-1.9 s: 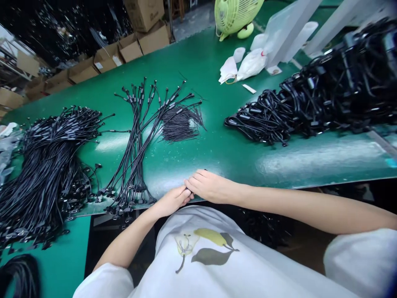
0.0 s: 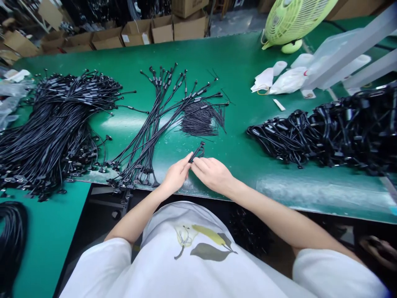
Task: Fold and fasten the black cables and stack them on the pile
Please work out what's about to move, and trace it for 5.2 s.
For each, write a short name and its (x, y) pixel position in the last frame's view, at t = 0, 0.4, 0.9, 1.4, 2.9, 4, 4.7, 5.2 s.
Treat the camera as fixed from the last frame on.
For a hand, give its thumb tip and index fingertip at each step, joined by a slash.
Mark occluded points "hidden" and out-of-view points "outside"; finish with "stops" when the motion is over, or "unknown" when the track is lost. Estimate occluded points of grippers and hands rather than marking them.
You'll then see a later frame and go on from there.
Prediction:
black cable: (194, 156) (194, 170) (192, 159) (199, 159) (199, 168) hidden hidden hidden
black cable: hidden hidden hidden hidden hidden hidden (139, 152) (143, 118)
left hand: (192, 165)/(195, 158) (197, 170)/(194, 160) (193, 163)/(196, 153) (193, 174)/(203, 180) (194, 172)/(198, 170) (142, 150)/(142, 146) (105, 187)/(115, 173) (71, 180)/(84, 184)
right hand: (195, 171)/(193, 170) (196, 176)/(194, 174) (194, 163)/(197, 168) (200, 164)/(205, 173) (206, 155)/(205, 159) outside (173, 131)/(163, 130) unknown

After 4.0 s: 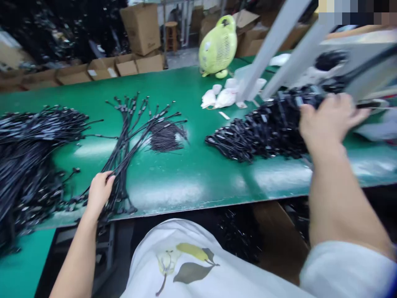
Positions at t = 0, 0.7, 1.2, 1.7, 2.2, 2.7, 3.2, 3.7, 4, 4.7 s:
black cable: hidden (104, 181) (102, 149) (122, 187) (133, 191) (148, 184) (153, 183) (162, 189) (161, 194) (168, 198)
left hand: (113, 176)/(113, 173) (60, 230)/(74, 210) (17, 233)/(39, 233) (112, 193)/(119, 195) (123, 191)/(134, 188) (139, 182)/(142, 183) (161, 190)/(158, 196) (167, 202)/(170, 195) (164, 195)/(169, 203) (172, 198)/(171, 207)
right hand: (303, 104)/(318, 92) (139, 153)/(130, 154) unknown

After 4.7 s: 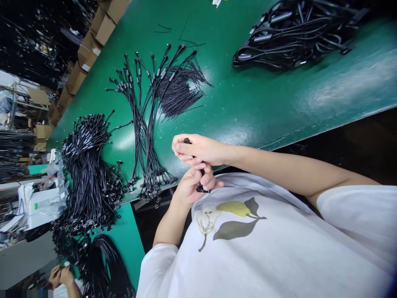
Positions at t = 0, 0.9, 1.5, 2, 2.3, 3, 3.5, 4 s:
black cable: (197, 167) (193, 160) (187, 150) (180, 153) (181, 157) (187, 152) (193, 164) (177, 150)
black twist tie: hidden hidden hidden hidden (204, 85) (182, 155) (180, 154) (178, 153)
left hand: (203, 165)/(207, 173) (191, 164)/(195, 166) (182, 156)/(190, 160) (179, 155)/(187, 159) (181, 159)/(188, 163) (186, 155)/(192, 145) (192, 163)/(186, 149) (188, 165)/(177, 148)
right hand: (172, 147)/(178, 154) (195, 162)/(195, 160) (194, 79)/(200, 73) (210, 79)/(214, 76) (209, 82)/(213, 81) (198, 161)/(196, 161) (193, 170)/(196, 170) (188, 157)/(190, 158)

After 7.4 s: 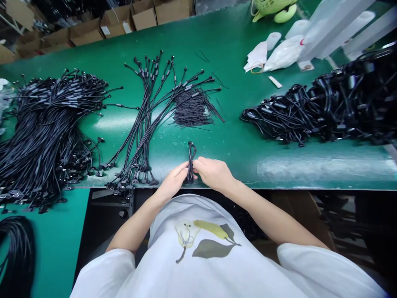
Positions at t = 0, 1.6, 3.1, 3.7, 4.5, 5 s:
black cable: hidden hidden hidden (155, 135) (188, 150) (191, 160)
left hand: (193, 168)/(200, 164) (155, 204)/(164, 184) (116, 169)/(119, 156) (115, 148)/(122, 143) (176, 148)/(185, 158) (186, 162)/(188, 176)
right hand: (196, 166)/(197, 171) (303, 105)/(278, 106) (186, 145)/(190, 144) (224, 142)/(217, 143) (194, 139)/(192, 146) (194, 144)/(195, 157)

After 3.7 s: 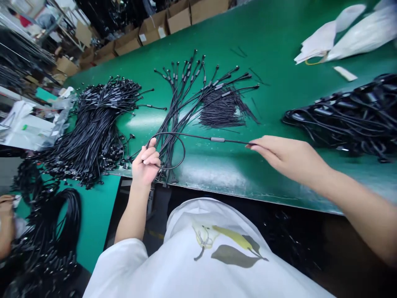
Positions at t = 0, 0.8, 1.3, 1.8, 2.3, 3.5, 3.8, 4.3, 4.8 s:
black cable: (180, 136) (211, 153) (213, 163) (215, 170) (220, 172) (212, 172) (214, 172) (216, 169) (201, 155)
left hand: (144, 144)/(150, 140) (199, 150)/(208, 161) (208, 164)/(209, 179) (222, 177)/(226, 181) (224, 176)/(224, 185) (214, 172)/(213, 175) (216, 178)/(213, 183) (215, 171)/(214, 179) (202, 158)/(204, 165)
right hand: (255, 148)/(247, 148) (219, 142)/(216, 149) (219, 147)/(219, 160) (215, 139)/(208, 146) (209, 145)/(207, 153) (213, 171)/(220, 171) (219, 172)/(223, 176) (221, 165)/(221, 165) (265, 120)/(266, 120)

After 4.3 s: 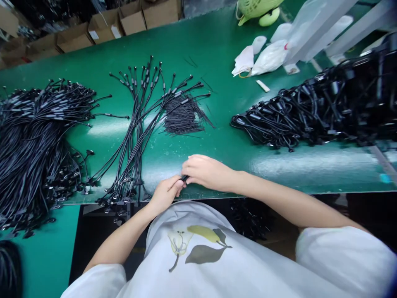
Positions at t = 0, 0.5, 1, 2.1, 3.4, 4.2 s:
black cable: (184, 178) (167, 168) (175, 167) (182, 186) (184, 182) (163, 171)
black twist tie: hidden (212, 122) (175, 174) hidden (184, 182) hidden
left hand: (183, 180)/(184, 188) (168, 172)/(172, 178) (175, 173)/(181, 167) (183, 193)/(182, 196) (184, 185)/(196, 187) (161, 161)/(167, 164)
right hand: (188, 174)/(188, 173) (218, 126)/(219, 125) (182, 178)/(179, 178) (185, 197)/(186, 191) (186, 176)/(191, 184) (173, 189)/(172, 165)

